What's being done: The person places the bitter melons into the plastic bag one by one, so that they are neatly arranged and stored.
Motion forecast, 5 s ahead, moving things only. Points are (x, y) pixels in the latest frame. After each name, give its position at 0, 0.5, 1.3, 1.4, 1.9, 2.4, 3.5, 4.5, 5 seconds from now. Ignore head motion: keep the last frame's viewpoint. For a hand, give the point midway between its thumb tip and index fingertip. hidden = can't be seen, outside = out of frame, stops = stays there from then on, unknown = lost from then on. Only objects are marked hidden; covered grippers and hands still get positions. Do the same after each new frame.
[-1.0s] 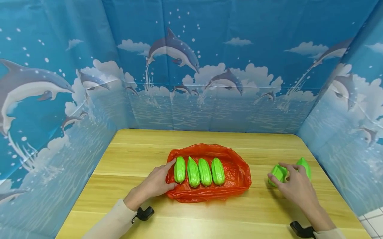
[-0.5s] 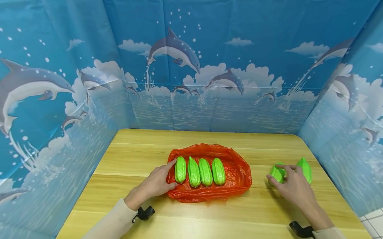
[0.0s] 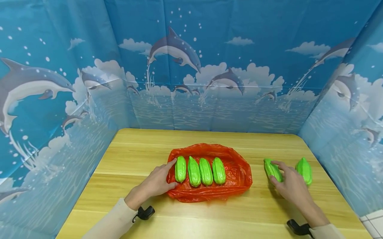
green bitter melon: (274, 172) (272, 171) (271, 171) (271, 170) (270, 167) (268, 163) (241, 157) (215, 160) (204, 164)
right hand: (277, 169) (276, 168) (275, 169) (275, 169) (273, 167) (270, 162) (244, 156) (219, 158) (207, 161)

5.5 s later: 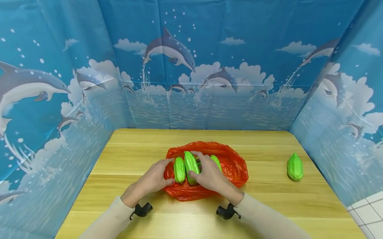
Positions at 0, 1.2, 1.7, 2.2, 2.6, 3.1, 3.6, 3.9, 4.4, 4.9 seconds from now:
right hand: (195, 162) (201, 162) (216, 157) (229, 153) (238, 151) (250, 150) (265, 151) (275, 151) (291, 153) (298, 157)

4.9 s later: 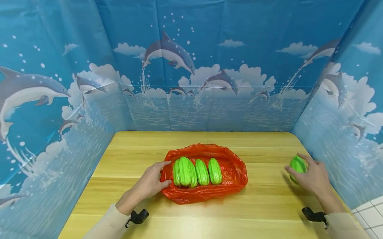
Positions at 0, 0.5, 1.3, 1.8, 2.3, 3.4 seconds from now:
green bitter melon: (297, 168) (292, 166) (285, 159) (281, 157) (273, 154) (219, 162)
right hand: (300, 159) (301, 162) (293, 156) (288, 155) (279, 153) (226, 161)

